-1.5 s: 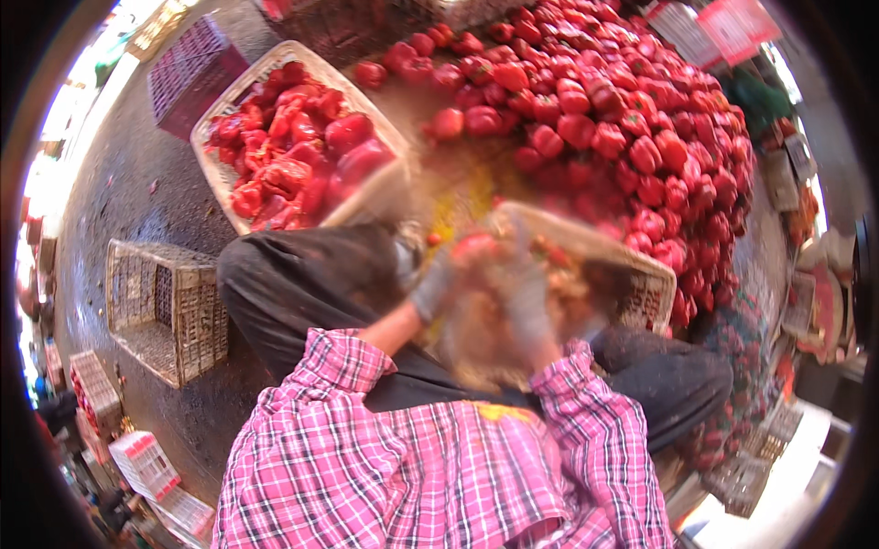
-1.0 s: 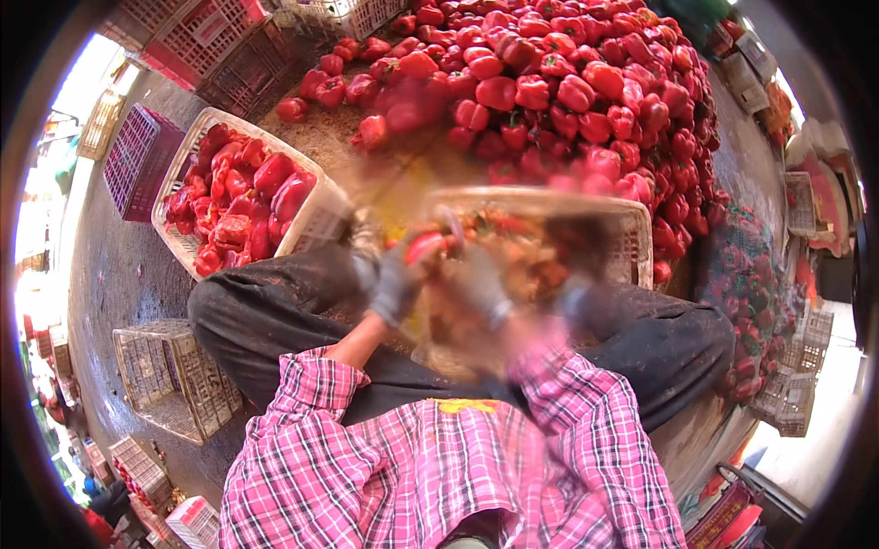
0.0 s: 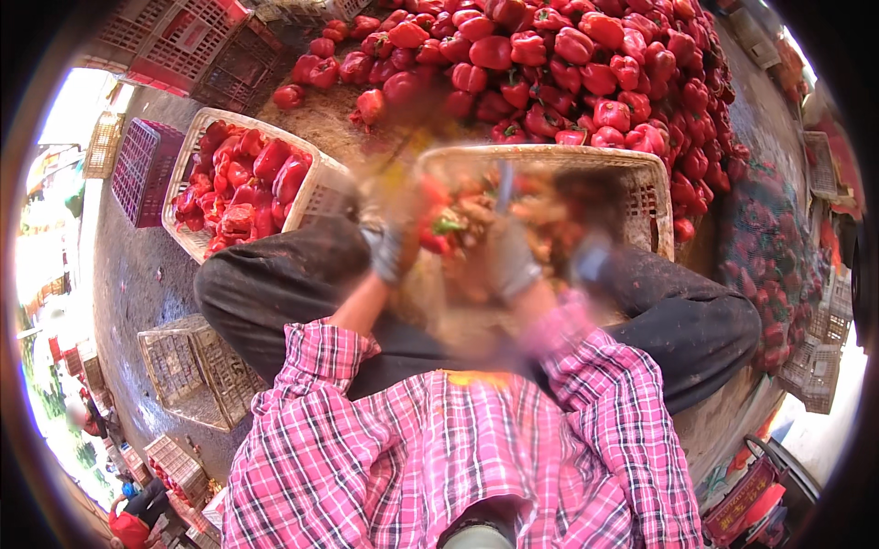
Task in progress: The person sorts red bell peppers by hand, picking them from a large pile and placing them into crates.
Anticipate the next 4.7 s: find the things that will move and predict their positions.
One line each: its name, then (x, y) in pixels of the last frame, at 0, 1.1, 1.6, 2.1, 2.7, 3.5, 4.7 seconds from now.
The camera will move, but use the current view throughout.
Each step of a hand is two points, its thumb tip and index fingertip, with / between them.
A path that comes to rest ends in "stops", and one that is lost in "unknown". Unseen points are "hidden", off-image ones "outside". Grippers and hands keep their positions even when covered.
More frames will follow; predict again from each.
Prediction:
curved knife with wooden handle: (504, 195) (557, 217) (557, 224) (553, 221) (555, 203) (435, 235) hidden
red bell pepper: hidden hidden hidden (500, 166) (482, 121) (408, 244) (429, 236)
left hand: (421, 196)/(441, 195) (441, 167)/(437, 159) (512, 180)/(537, 158) (489, 176)/(504, 153) (463, 137)/(470, 124) (395, 212)/(393, 208) (426, 205)/(427, 211)
right hand: (461, 222)/(453, 205) (538, 220)/(538, 221) (532, 221)/(533, 225) (534, 218)/(531, 222) (527, 210)/(529, 202) (423, 246)/(428, 248) (484, 267)/(481, 247)

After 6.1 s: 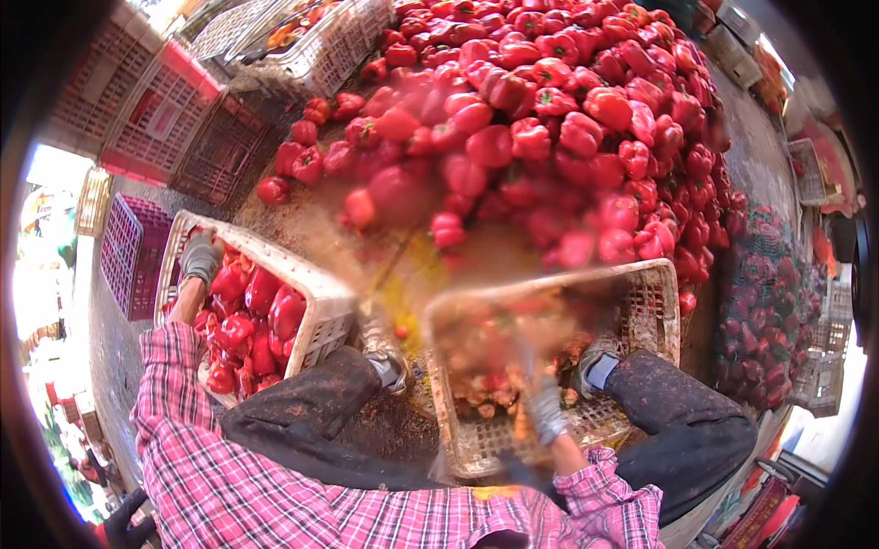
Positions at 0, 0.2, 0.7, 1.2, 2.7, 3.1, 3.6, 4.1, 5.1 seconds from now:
curved knife with wooden handle: (526, 371) (514, 376) (529, 373) (500, 353) (459, 355) (508, 363) (520, 335) (536, 346) (520, 361)
red bell pepper: hidden hidden (473, 156) (492, 338) (420, 383) (407, 379) (373, 360) (133, 266) hidden
left hand: (222, 238)/(216, 226) (386, 176)/(392, 150) (473, 178)/(466, 134) (507, 374)/(481, 297) (417, 393)/(412, 364) (416, 393)/(403, 357) (360, 373)/(360, 353) (150, 275)/(117, 273) (350, 172)/(336, 149)
right hand: (509, 376)/(507, 370) (507, 381)/(500, 377) (520, 377)/(510, 371) (487, 382)/(486, 352) (445, 381)/(444, 376) (469, 358)/(453, 359) (498, 341)/(492, 334) (519, 356)/(516, 350) (500, 356)/(494, 357)

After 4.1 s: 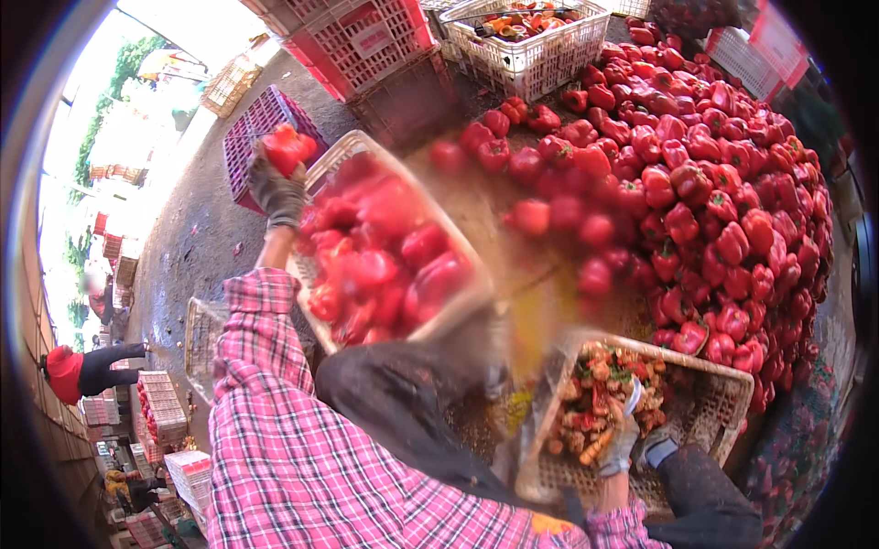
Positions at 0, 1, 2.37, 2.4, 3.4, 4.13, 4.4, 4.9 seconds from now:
curved knife with wooden handle: (629, 402) (614, 409) hidden hidden hidden (650, 413) (658, 399) (645, 397)
red bell pepper: hidden hidden (603, 410) (608, 412) (617, 412) (603, 393) (353, 246) hidden
left hand: (301, 167)/(265, 145) (520, 178)/(514, 151) (580, 435)/(598, 387) (588, 437)/(602, 389) (602, 426)/(615, 389) (578, 379)/(586, 381) (337, 254)/(344, 230) (327, 277)/(319, 265)
right hand: (613, 404)/(609, 399) (602, 397)/(592, 397) (608, 454)/(616, 401) (606, 455)/(616, 402) (617, 415)/(617, 404) (639, 413)/(624, 405) (634, 404)/(624, 401) (622, 403)/(615, 403)

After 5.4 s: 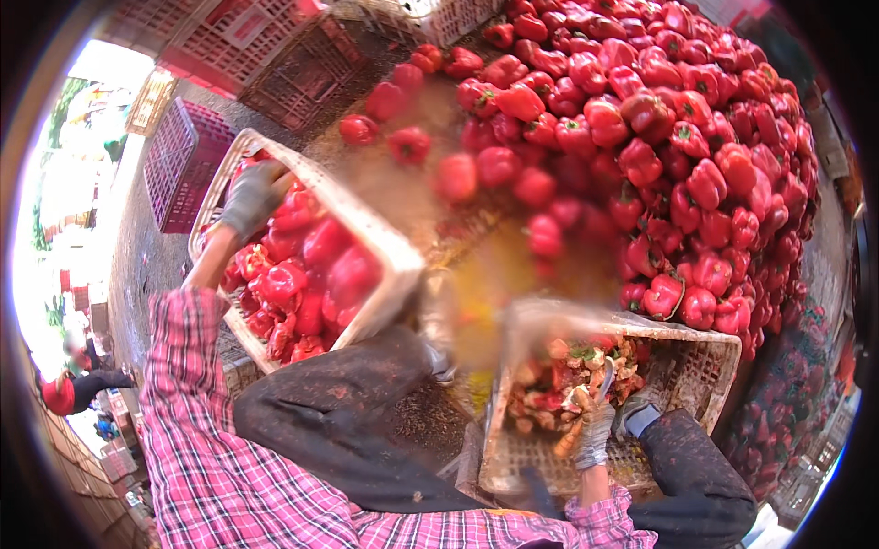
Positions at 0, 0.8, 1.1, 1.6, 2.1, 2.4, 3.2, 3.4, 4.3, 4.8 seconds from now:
curved knife with wooden handle: (603, 387) (584, 406) (585, 406) (562, 364) (575, 428) hidden hidden hidden (602, 391) (606, 387)
orange-red bell pepper: (457, 177) (457, 177) (460, 188) (671, 476) (597, 504) (607, 508) (569, 451) (559, 451) (203, 272) hidden
left hand: (296, 182)/(291, 187) (454, 193)/(432, 161) (455, 206)/(433, 174) (569, 400)/(595, 321) (542, 400)/(548, 376) (550, 413)/(559, 406) (558, 388)/(560, 376) (557, 381)/(565, 373) (223, 231)/(220, 223) (275, 235)/(264, 221)
right hand: (577, 393)/(580, 394) (568, 408)/(563, 404) (571, 407)/(564, 404) (542, 392)/(559, 362) (548, 427)/(572, 396) (561, 434)/(574, 392) (536, 429)/(558, 400) (538, 433)/(555, 417) (567, 400)/(569, 387) (570, 395)/(577, 383)

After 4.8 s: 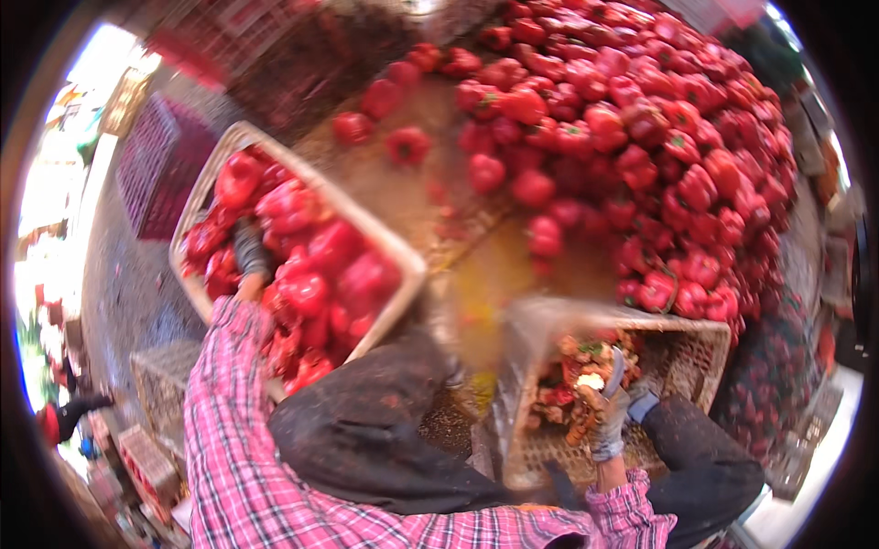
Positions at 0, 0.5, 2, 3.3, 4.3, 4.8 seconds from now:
curved knife with wooden handle: (614, 377) (588, 391) hidden hidden (631, 416) (610, 380)
red bell pepper: (485, 172) (485, 172) (588, 414) (574, 366) (569, 372) hidden
left hand: (262, 231)/(250, 217) (385, 120)/(380, 123) (589, 415)/(595, 372) (548, 355)/(556, 350) (546, 355)/(553, 345) (254, 261)/(231, 248)
right hand: (580, 387)/(585, 375) (575, 383)/(571, 388) (579, 415)/(588, 378) (575, 407)/(596, 376) (585, 440)/(579, 422) (581, 391)/(582, 376)

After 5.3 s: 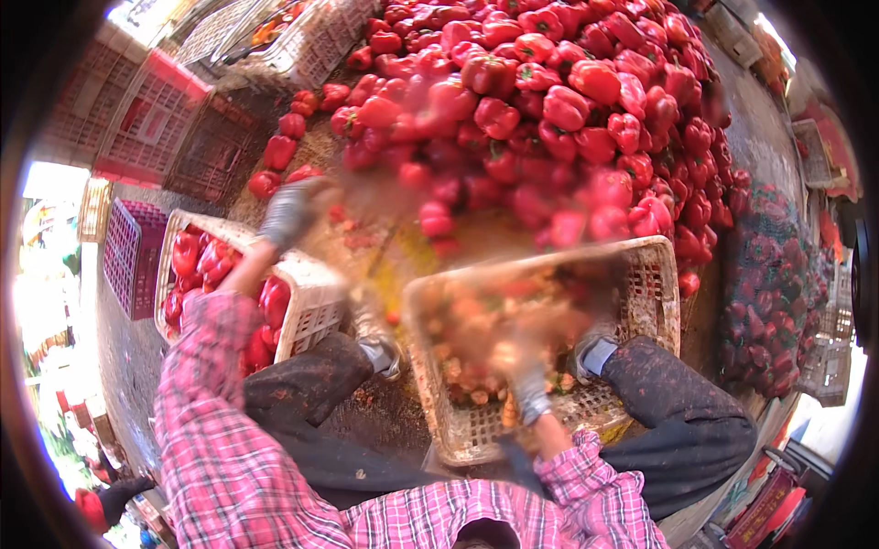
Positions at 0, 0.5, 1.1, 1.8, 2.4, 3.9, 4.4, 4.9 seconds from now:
curved knife with wooden handle: (512, 351) (515, 365) hidden hidden hidden (560, 324) (532, 337) (530, 348)
red bell pepper: hidden (431, 188) (462, 316) (473, 364) (476, 365) (196, 274) hidden hidden
red bell pepper: (435, 218) (435, 218) (435, 218) (435, 218) (435, 218) (435, 218) (435, 218) (417, 227)
left hand: (324, 198)/(323, 189) (431, 191)/(425, 176) (452, 312)/(450, 288) (472, 356)/(474, 349) (444, 348)/(472, 337) (181, 288)/(174, 270) (271, 240)/(260, 226) (427, 233)/(418, 206)
right hand: (487, 355)/(490, 349) (496, 357)/(504, 346) (484, 345)/(487, 312) (457, 384)/(465, 352) (478, 388)/(471, 368) (534, 333)/(525, 330) (510, 355)/(510, 346) (509, 354)/(518, 333)

